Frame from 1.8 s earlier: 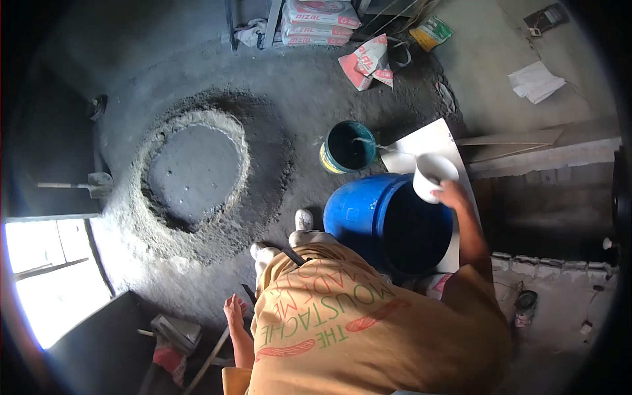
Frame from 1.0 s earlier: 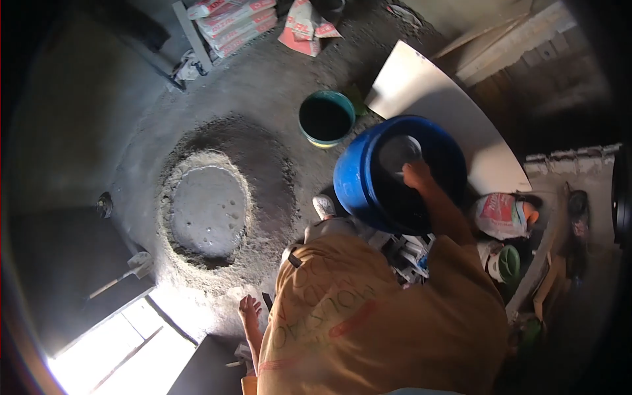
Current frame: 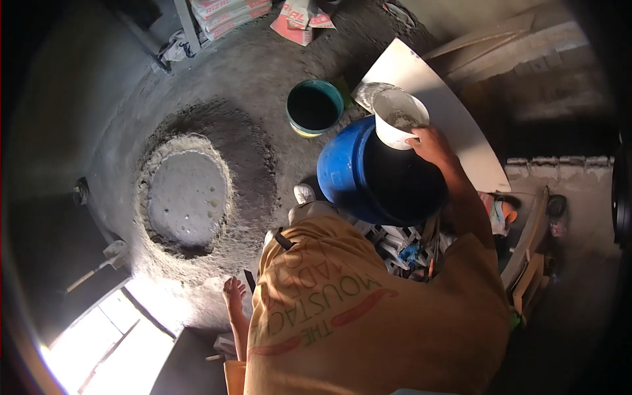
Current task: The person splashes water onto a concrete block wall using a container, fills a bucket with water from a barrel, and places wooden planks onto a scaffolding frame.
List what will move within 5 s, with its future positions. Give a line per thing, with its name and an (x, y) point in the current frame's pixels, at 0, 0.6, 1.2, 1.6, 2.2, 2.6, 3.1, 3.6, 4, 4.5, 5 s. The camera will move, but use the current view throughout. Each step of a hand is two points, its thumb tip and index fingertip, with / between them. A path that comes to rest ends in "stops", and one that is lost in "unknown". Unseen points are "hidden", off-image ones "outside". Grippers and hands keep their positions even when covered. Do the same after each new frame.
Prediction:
white plastic dipper: (399, 118) (386, 104) (396, 113) (408, 172) (386, 147) (403, 151) (405, 127) (388, 110) (386, 100) (398, 92) (414, 174)
left hand: (233, 277)/(233, 277) (254, 294)/(257, 294) (255, 298)/(258, 297) (229, 287)/(231, 287) (250, 300)/(250, 299) (222, 277)/(223, 277) (231, 268)/(230, 268) (250, 289)/(253, 288) (255, 289)/(258, 289) (254, 288)/(257, 289) (232, 271)/(233, 271)
right hand: (410, 139)/(414, 133) (391, 105)/(395, 88) (397, 133)/(408, 121) (407, 182)/(413, 171) (389, 166)/(391, 164) (397, 177)/(398, 175) (411, 154)/(415, 152) (401, 119)/(401, 108) (388, 100)/(389, 86) (402, 107)/(409, 95) (417, 185)/(422, 178)

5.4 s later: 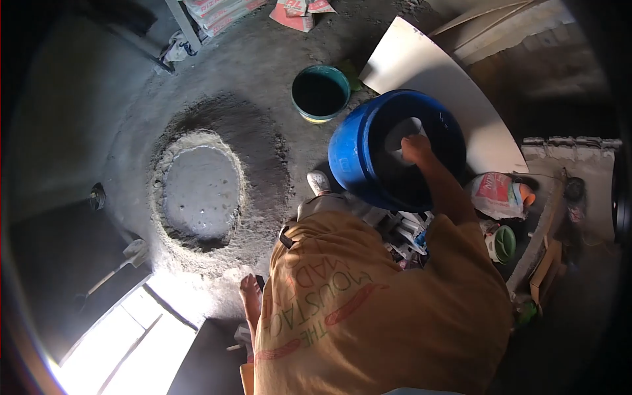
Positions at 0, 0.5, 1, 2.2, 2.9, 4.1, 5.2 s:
white plastic dipper: (404, 140) (401, 132) (412, 119) (384, 78) (413, 156) (400, 132) (383, 95)
left hand: (251, 274)/(251, 274) (252, 269)/(252, 270) (249, 259)/(250, 260) (277, 281)/(280, 281) (249, 265)/(251, 266) (244, 273)/(244, 272) (270, 280)/(274, 279)
right hand: (409, 150)/(410, 151) (401, 157)/(402, 158) (419, 149)/(422, 147) (380, 88)/(387, 61) (416, 167)/(423, 158) (399, 159)/(401, 158) (399, 101)/(398, 87)

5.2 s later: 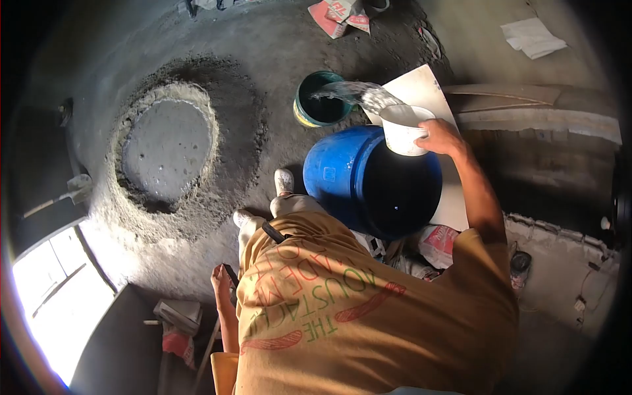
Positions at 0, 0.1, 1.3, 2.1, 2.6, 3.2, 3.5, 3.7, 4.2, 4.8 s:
white plastic dipper: (407, 129) (406, 128) (405, 141) (320, 91) (313, 86) (305, 88) (262, 96) (196, 141) (123, 340) (83, 347)
green bucket: (322, 99) (322, 99) (322, 99) (322, 99) (322, 97) (309, 96) (268, 106) (207, 142) (119, 321) (87, 345)
left hand: (221, 264)/(225, 264) (223, 264)/(226, 264) (197, 257)/(198, 257) (240, 156)/(235, 160) (301, 96)/(291, 99) (279, 97)/(277, 101) (243, 131)/(241, 137) (191, 177)/(194, 183) (127, 360)/(131, 352) (108, 374)/(105, 362)
right hand: (420, 140)/(422, 128) (419, 135)/(421, 121) (397, 167)/(405, 163) (325, 94)/(330, 93) (345, 102)/(349, 107) (335, 98)/(340, 101) (292, 89)/(302, 91) (226, 112)/(238, 110) (110, 292)/(113, 290) (70, 325)/(71, 322)

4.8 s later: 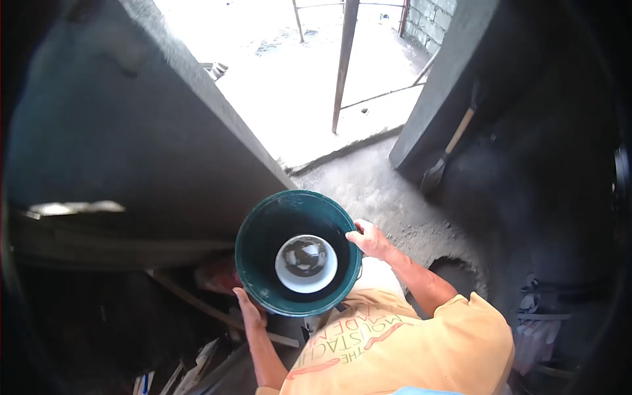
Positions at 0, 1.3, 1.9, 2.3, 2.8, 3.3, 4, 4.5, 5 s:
white plastic dipper: (305, 264) (235, 68) (203, 55) (228, 31) (260, 17) (267, 32) (276, 29) hidden hidden
green bucket: (298, 254) (241, 81) (211, 70) (232, 45) (262, 26) (268, 42) (274, 43) (274, 43) hidden
left hand: (233, 287)/(254, 274) (223, 106)/(240, 104) (195, 72)/(205, 82) (219, 48)/(225, 55) (245, 34)/(246, 36) (253, 45)/(254, 48) (262, 27)/(257, 32) outside outside
right hand: (351, 235)/(351, 232) (250, 44)/(251, 50) (221, 50)/(221, 55) (242, 27)/(246, 32) (275, 13)/(281, 16) (281, 34)/(285, 36) (303, 24)/(311, 30) outside outside

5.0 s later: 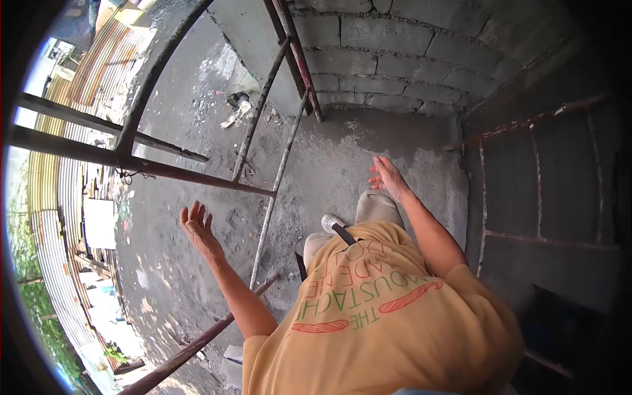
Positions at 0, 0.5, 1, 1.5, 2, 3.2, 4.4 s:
metal scaffolding frame: (197, 178) (200, 155) (211, 119) (215, 114) (210, 133) (245, 164) (245, 164)
left hand: (186, 225)/(186, 208) (143, 187)/(159, 158) (136, 170)/(170, 149) (140, 168)/(175, 151) (149, 199)/(170, 164) (277, 193)/(272, 192) (521, 185)/(511, 186)
right hand: (376, 158)/(373, 159) (288, 75)/(281, 90) (283, 59)/(270, 74) (286, 54)/(274, 69) (286, 54)/(274, 69) (451, 222)/(455, 231) (518, 260)/(510, 264)

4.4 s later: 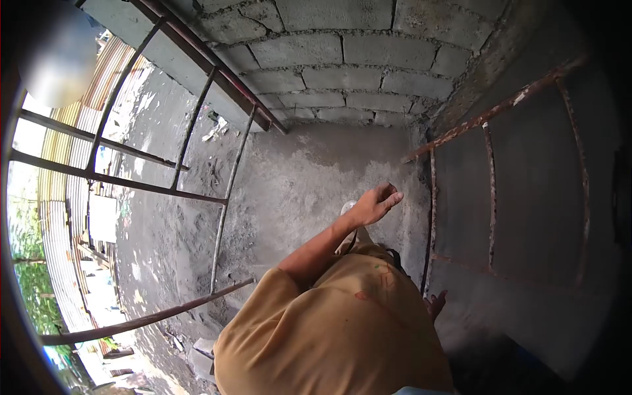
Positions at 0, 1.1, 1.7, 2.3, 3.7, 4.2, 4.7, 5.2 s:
left hand: (401, 197)/(395, 198) (316, 214)/(310, 221) (325, 194)/(316, 196) (411, 250)/(406, 240) outside outside outside outside
right hand: (448, 292)/(444, 295) (419, 299)/(420, 303) (381, 321)/(379, 327) (307, 351)/(298, 347) unknown

